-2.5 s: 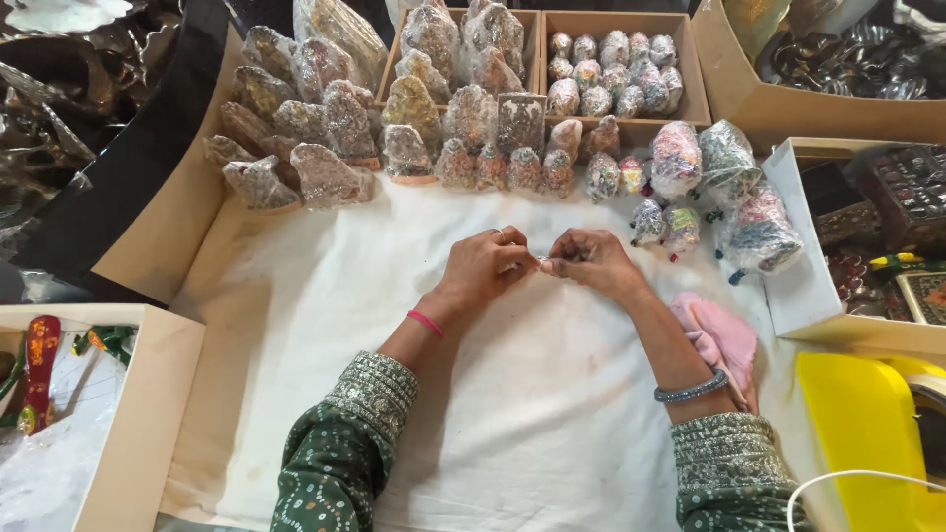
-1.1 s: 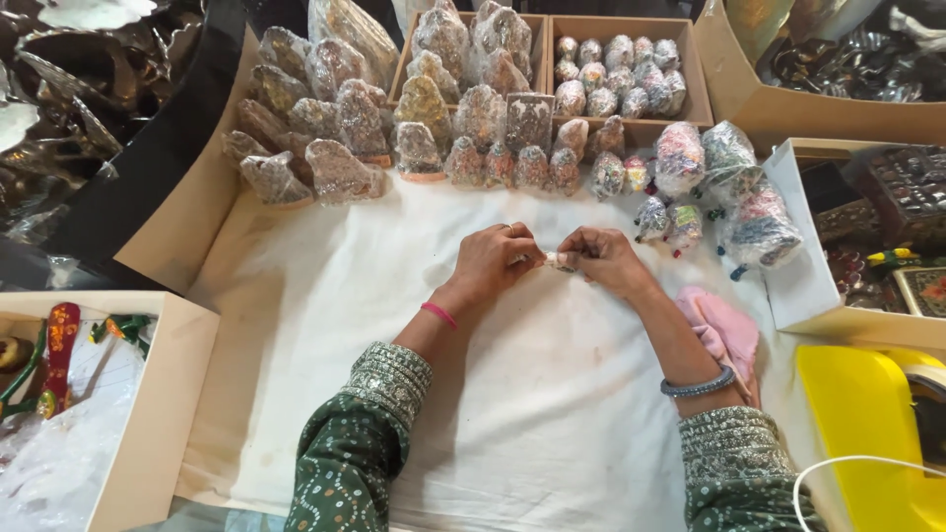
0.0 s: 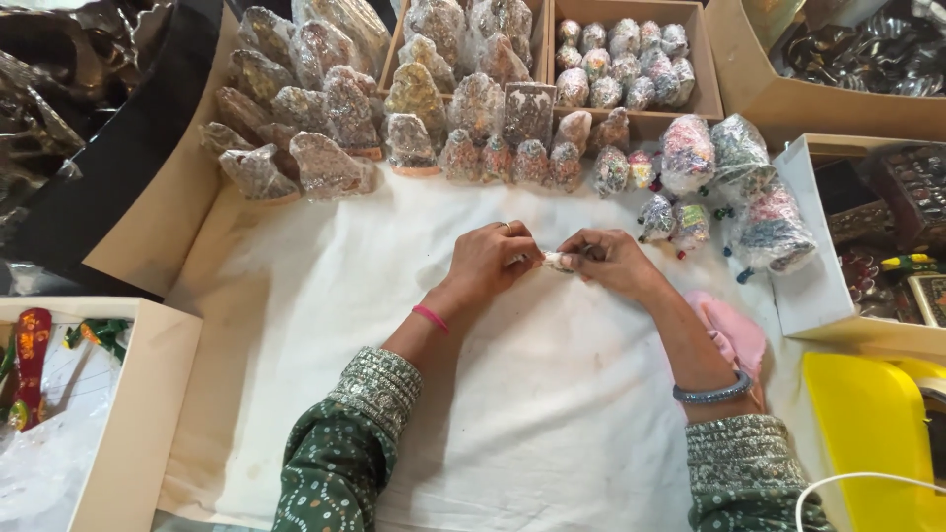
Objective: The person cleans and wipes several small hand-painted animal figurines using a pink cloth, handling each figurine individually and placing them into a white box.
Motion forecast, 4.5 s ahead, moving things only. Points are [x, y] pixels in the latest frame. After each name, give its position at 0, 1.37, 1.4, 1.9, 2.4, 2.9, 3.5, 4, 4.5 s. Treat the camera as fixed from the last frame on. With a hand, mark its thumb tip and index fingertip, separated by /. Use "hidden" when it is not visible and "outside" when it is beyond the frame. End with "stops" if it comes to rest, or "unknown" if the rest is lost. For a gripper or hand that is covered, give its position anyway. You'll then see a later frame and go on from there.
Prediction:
right hand: [565, 263]/[561, 256] [615, 354]/[614, 336] [622, 378]/[620, 360] outside outside outside outside outside outside

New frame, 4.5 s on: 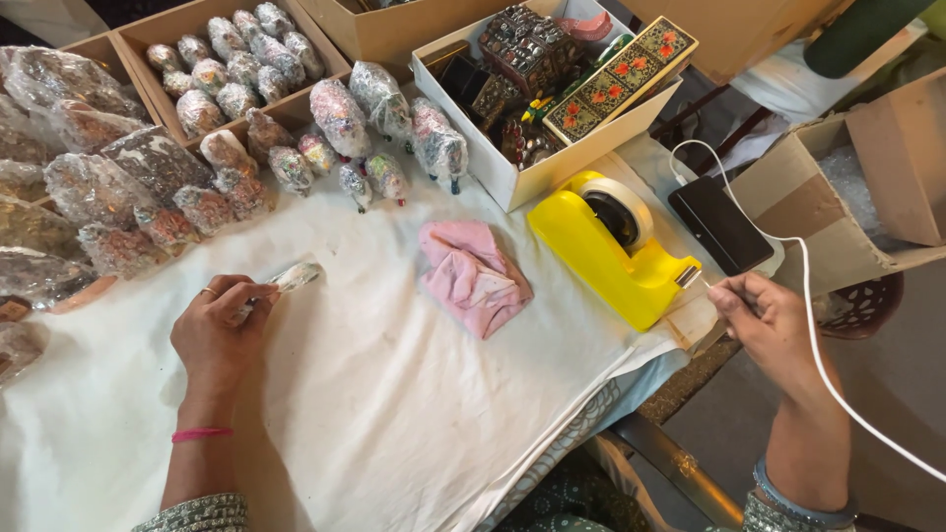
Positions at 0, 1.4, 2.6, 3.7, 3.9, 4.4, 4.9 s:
small painted figurine in clear plastic wrap: [293, 278] [293, 276] [283, 276] [292, 270] [288, 273] [261, 281] [255, 289]
left hand: [272, 292]/[270, 291] [278, 288]/[275, 289] [279, 287]/[266, 281] [270, 288]/[268, 290] [272, 287]/[269, 289] [275, 289]/[239, 256] [265, 303]/[196, 235]
right hand: [714, 294]/[710, 299] [391, 300]/[399, 300] [291, 272]/[298, 264] [309, 261]/[322, 251] [304, 248]/[311, 241] [280, 282]/[259, 266] [268, 290]/[253, 275]

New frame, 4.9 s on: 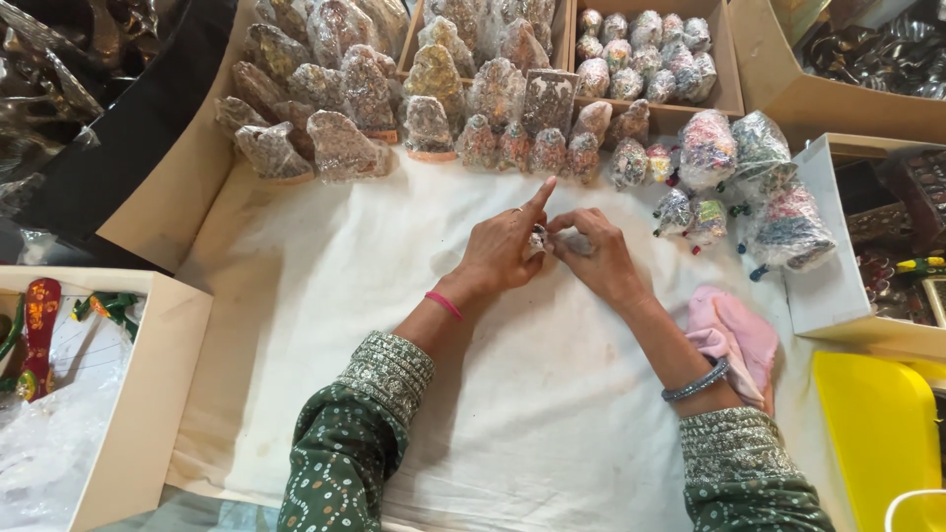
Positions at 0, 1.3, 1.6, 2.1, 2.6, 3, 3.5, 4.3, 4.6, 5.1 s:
small painted figurine in clear plastic wrap: [544, 239] [539, 225] [540, 222] [539, 220] [538, 222] [537, 229] [536, 231] [520, 235] stops
left hand: [539, 253]/[547, 175] [527, 224]/[529, 214] [529, 226]/[529, 219] [519, 245]/[533, 216] [517, 232]/[528, 223] [520, 237]/[527, 230] [520, 242]/[527, 237] [510, 240]/[512, 226] [516, 233]/[514, 225] [494, 241]/[500, 224]
right hand: [549, 246]/[550, 228] [545, 241]/[547, 228] [546, 241]/[549, 228] [545, 239]/[549, 228] [538, 248]/[540, 231] [533, 244]/[539, 236] [532, 242]/[547, 217] [536, 234]/[540, 230] [535, 233]/[542, 208] [537, 237]/[533, 218]

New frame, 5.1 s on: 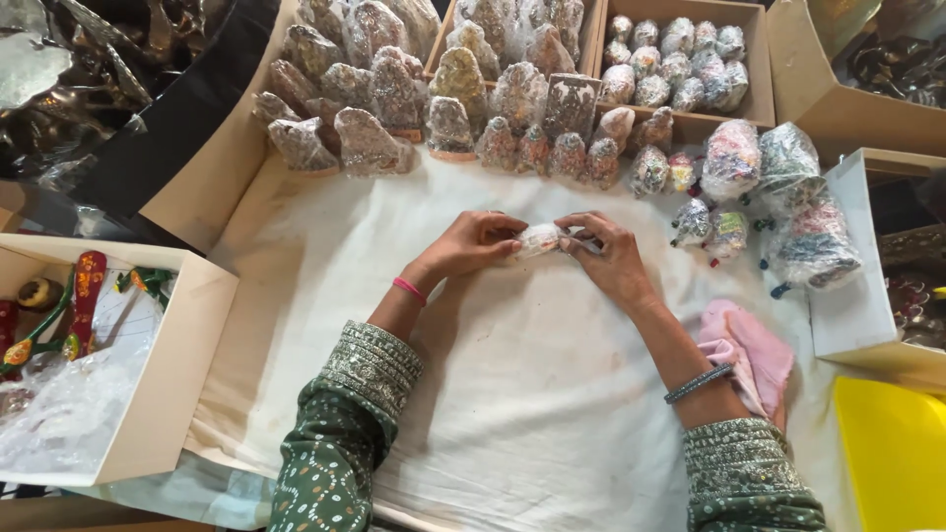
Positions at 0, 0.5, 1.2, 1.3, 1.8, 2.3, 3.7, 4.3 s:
small painted figurine in clear plastic wrap: [540, 239] [548, 234] [553, 229] [560, 231] [568, 219] [556, 215] [535, 230] [566, 244]
left hand: [518, 245]/[525, 229] [534, 237]/[532, 232] [547, 242]/[548, 219] [545, 245]/[550, 228] [549, 240]/[549, 212] [548, 227]/[577, 234] [541, 237]/[544, 241] [571, 268]/[549, 254]
right hand: [560, 243]/[558, 224] [564, 241]/[562, 231] [568, 245]/[567, 235] [565, 246]/[565, 237] [570, 239]/[582, 217] [563, 245]/[582, 234] [564, 263]/[553, 245] [560, 252]/[585, 242]

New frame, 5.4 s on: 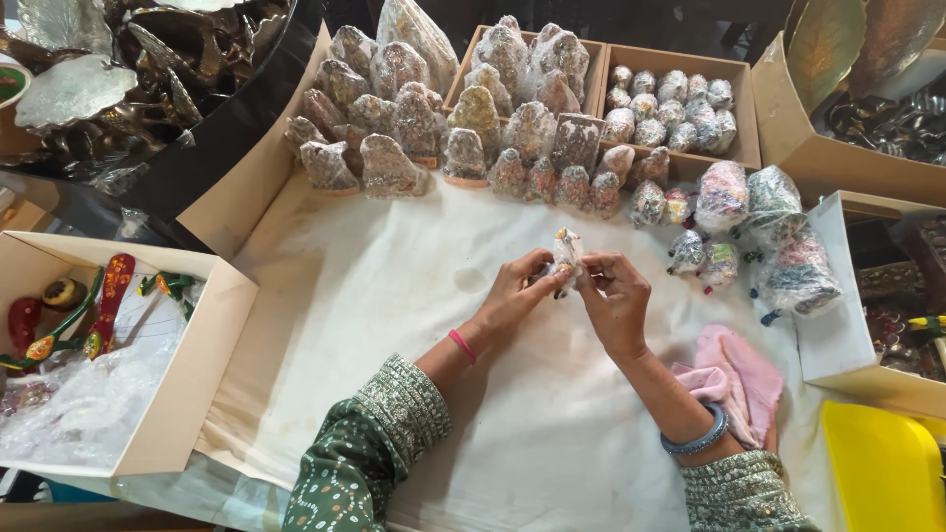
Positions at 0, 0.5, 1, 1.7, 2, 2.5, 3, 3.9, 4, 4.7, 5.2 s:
small painted figurine in clear plastic wrap: [566, 257] [565, 253] [556, 245] [552, 244] [558, 246] [561, 246] [552, 244] [567, 260] [566, 260] [575, 261] [562, 263]
left hand: [564, 278]/[562, 267] [561, 269]/[561, 265] [558, 263]/[556, 265] [550, 262]/[558, 266] [551, 265]/[561, 269] [561, 270]/[562, 272] [547, 268]/[551, 267] [560, 290]/[553, 253] [558, 289]/[552, 253] [571, 286]/[560, 250] [546, 269]/[559, 250]
right hand: [578, 268]/[584, 261] [573, 272]/[578, 261] [575, 275]/[571, 258] [558, 278]/[563, 258] [551, 279]/[564, 263] [554, 277]/[572, 274] [574, 283]/[572, 260] [573, 267]/[579, 265] [572, 267]/[581, 263] [575, 262]/[566, 272] [585, 264]/[571, 257]

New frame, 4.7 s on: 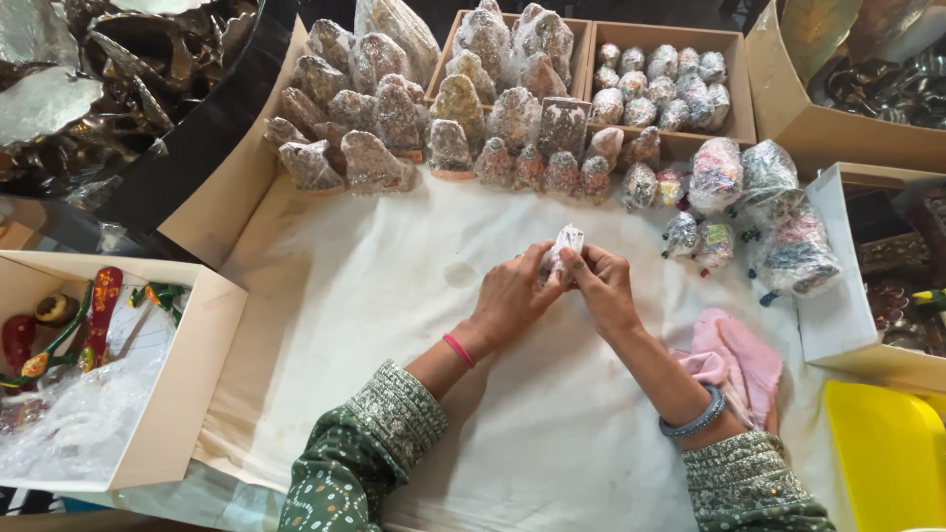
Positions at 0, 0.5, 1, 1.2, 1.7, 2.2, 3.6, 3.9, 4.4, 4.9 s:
small painted figurine in clear plastic wrap: [566, 251] [553, 254] [546, 253] [557, 263] [544, 279] [541, 281] [544, 292] [547, 294] [551, 300] [574, 303]
left hand: [562, 277]/[551, 240] [537, 260]/[550, 240] [533, 256]/[551, 251] [542, 270]/[559, 258] [557, 285]/[542, 274] [545, 284]/[545, 277] [548, 301]/[545, 295] [552, 300]/[552, 282] [554, 309]/[553, 307] [553, 320]/[554, 320]
right hand: [567, 252]/[559, 262] [577, 254]/[563, 247] [554, 271]/[549, 259] [558, 282]/[557, 262] [557, 284]/[556, 268] [555, 294]/[554, 281] [560, 285]/[556, 283] [559, 287]/[557, 265] [563, 284]/[560, 271] [578, 319]/[572, 287]

